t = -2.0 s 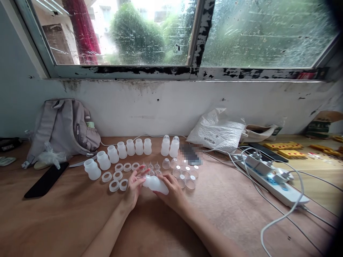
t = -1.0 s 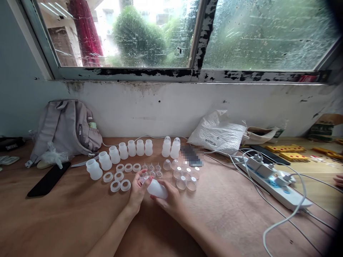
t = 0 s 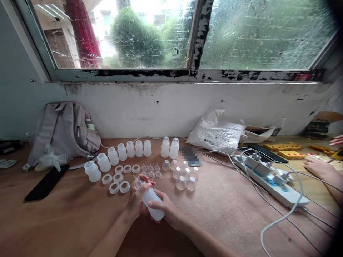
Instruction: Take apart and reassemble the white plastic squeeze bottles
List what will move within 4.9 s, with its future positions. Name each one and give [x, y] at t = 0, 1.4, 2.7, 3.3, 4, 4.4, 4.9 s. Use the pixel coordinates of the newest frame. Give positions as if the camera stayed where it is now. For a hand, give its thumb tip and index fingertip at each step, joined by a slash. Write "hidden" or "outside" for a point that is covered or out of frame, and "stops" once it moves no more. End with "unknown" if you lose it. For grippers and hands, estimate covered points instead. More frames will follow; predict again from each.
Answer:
white plastic bottle: [153, 204] [172, 173] [163, 194] [164, 196] [156, 163] [155, 149] [156, 148]
white collar with clear nipple: [144, 188] [160, 168] [151, 191] [153, 192] [150, 149] hidden hidden
clear dome cap: [180, 185] [144, 170] [147, 191] [150, 191] [148, 145] hidden hidden
left hand: [149, 183]/[148, 181] [140, 169]/[141, 166] [143, 185]/[147, 186] [146, 187]/[149, 186] [151, 145]/[148, 144] [159, 139]/[157, 136] [158, 139]/[157, 136]
right hand: [149, 203]/[148, 198] [174, 174]/[174, 170] [169, 185]/[163, 187] [172, 190]/[164, 189] [165, 183]/[166, 172] [164, 186]/[162, 180] [163, 188]/[161, 183]

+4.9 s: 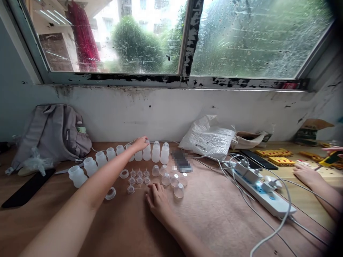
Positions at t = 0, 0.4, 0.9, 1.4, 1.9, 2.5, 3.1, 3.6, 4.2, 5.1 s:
white screw ring: [110, 193] [110, 193] [110, 193] [112, 193] [112, 191] [131, 195] [140, 194] [142, 195] [138, 191] [131, 194]
clear silicone nipple: [147, 180] [147, 180] [147, 180] [146, 181] [146, 185] [136, 196] [139, 194] [142, 194] [138, 191] [133, 195]
left hand: [149, 143]/[148, 140] [150, 143]/[149, 141] [142, 149]/[144, 144] [118, 190]/[118, 181] [115, 186]/[118, 189] [129, 184]/[133, 188] [134, 188]/[136, 188] [139, 201]/[139, 196] [135, 193]/[138, 189] [133, 189]/[133, 198]
right hand: [149, 195]/[148, 189] [149, 196]/[147, 190] [150, 194]/[147, 189] [146, 187]/[143, 182] [147, 188]/[144, 188] [138, 202]/[136, 191] [142, 193]/[143, 193] [144, 194]/[146, 194] [139, 194]/[139, 191] [133, 203]/[135, 208]

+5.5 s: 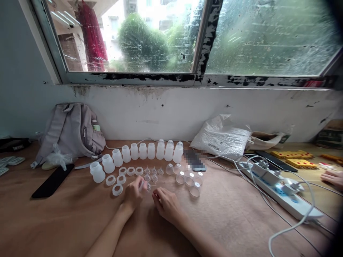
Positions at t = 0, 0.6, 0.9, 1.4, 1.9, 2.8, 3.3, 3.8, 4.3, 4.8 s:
white plastic bottle: [151, 151] [151, 151] [156, 155] [162, 184] [158, 186] [159, 187] [159, 189] [159, 188] [159, 189] [154, 192]
white screw ring: [145, 186] [131, 179] [135, 175] [146, 179] [145, 182] [146, 182] [147, 182] [147, 182] [148, 183] [145, 185]
left hand: [145, 181]/[144, 186] [134, 178]/[135, 171] [137, 176]/[137, 172] [141, 177]/[144, 176] [142, 177]/[143, 178] [142, 177]/[143, 178] [142, 180]/[143, 175] [142, 180]/[141, 172] [145, 181]/[144, 173] [145, 179]/[147, 176]
right hand: [156, 194]/[155, 196] [152, 152]/[152, 148] [160, 159]/[159, 158] [160, 190]/[164, 176] [159, 192]/[160, 181] [159, 192]/[160, 180] [158, 194]/[159, 184] [159, 193]/[160, 183] [159, 193]/[159, 185] [154, 199]/[156, 187]

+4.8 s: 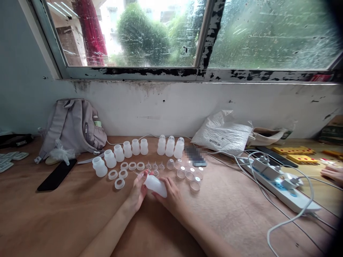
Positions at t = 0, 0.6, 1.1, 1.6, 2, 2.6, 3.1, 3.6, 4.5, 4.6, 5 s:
white plastic bottle: [156, 186] [153, 191] [152, 199] [153, 186] [156, 191] [156, 189] [158, 191] [157, 190] [163, 181] [162, 183] [163, 185]
clear dome cap: [195, 185] [195, 185] [195, 185] [195, 185] [195, 185] [180, 167] [171, 176] [171, 176] [170, 171] [165, 173] [163, 175]
white screw ring: [146, 179] [143, 181] [142, 184] [150, 169] [159, 175] [162, 178] [166, 179] [167, 180] [168, 174] [164, 177] [163, 178]
clear silicone nipple: hidden hidden hidden [149, 162] [161, 169] [167, 173] hidden hidden hidden hidden hidden
left hand: [147, 173]/[149, 171] [146, 176]/[148, 173] [147, 182]/[147, 183] [151, 177]/[155, 173] [160, 183]/[160, 180] [161, 190]/[161, 179] [163, 191]/[163, 181] [163, 191]/[165, 184] [160, 189]/[160, 177] [161, 191]/[160, 179] [164, 187]/[156, 169]
right hand: [155, 193]/[157, 181] [151, 200]/[152, 187] [150, 203]/[149, 200] [175, 184]/[172, 189] [204, 187]/[199, 182] [179, 168]/[182, 164] [172, 174]/[173, 172] [172, 176]/[172, 173] [165, 183]/[165, 172] [163, 186]/[162, 175] [174, 177]/[169, 172]

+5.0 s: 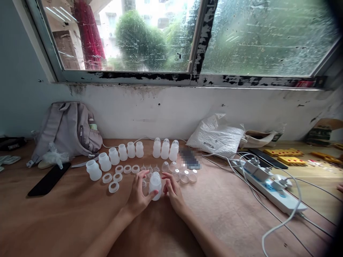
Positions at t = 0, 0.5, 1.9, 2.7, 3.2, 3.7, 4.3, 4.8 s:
white plastic bottle: [155, 188] [151, 150] [149, 149] stops
clear dome cap: [155, 177] [150, 139] stops
white screw ring: [155, 181] [151, 142] stops
white screw ring: [136, 169] [136, 169] [136, 169] [135, 168] [145, 175] [153, 182] [155, 184] [157, 184]
clear silicone nipple: [150, 175] [150, 175] [150, 175] [150, 175] [156, 175] [156, 181] [156, 184] [157, 185]
left hand: [157, 190]/[149, 171] [153, 143]/[151, 139] [150, 141]/[149, 138] [136, 171]/[135, 168] [146, 179]/[144, 169] [153, 187]/[154, 176] [154, 190]/[154, 179] [156, 187]/[157, 182]

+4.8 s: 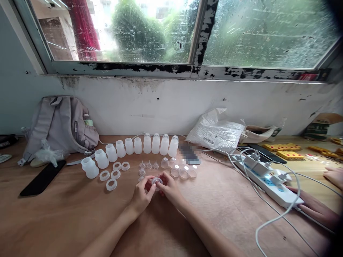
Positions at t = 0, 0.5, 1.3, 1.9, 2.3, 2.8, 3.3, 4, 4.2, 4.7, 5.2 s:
white plastic bottle: [138, 146] [138, 146] [138, 146] [138, 146] [138, 145] [138, 160] [151, 185] [150, 187] [150, 188] [150, 188] [152, 197]
white screw ring: [156, 182] [156, 185] [150, 181] [153, 178] [153, 177] [155, 175] [160, 170] [159, 180] stops
clear silicone nipple: [156, 182] [156, 185] [153, 182] [156, 178] [157, 177] [158, 176] [164, 170] [163, 176] [163, 176] [163, 174] [162, 173]
left hand: [155, 185]/[156, 180] [154, 189]/[157, 184] [148, 177]/[152, 178] [151, 171]/[152, 170] [139, 145]/[138, 139] [136, 161]/[137, 156] [155, 192]/[150, 175] [155, 192]/[154, 179] [155, 192]/[154, 180] [155, 190]/[153, 179] [154, 184]/[160, 186]
right hand: [156, 181]/[159, 181] [159, 186]/[160, 184] [156, 178]/[158, 183] [159, 176]/[161, 180] [158, 175]/[160, 178] [160, 175]/[160, 175] [167, 169]/[166, 169] [166, 174]/[165, 176] [165, 174]/[166, 176] [165, 177]/[161, 171] [162, 181]/[158, 175]

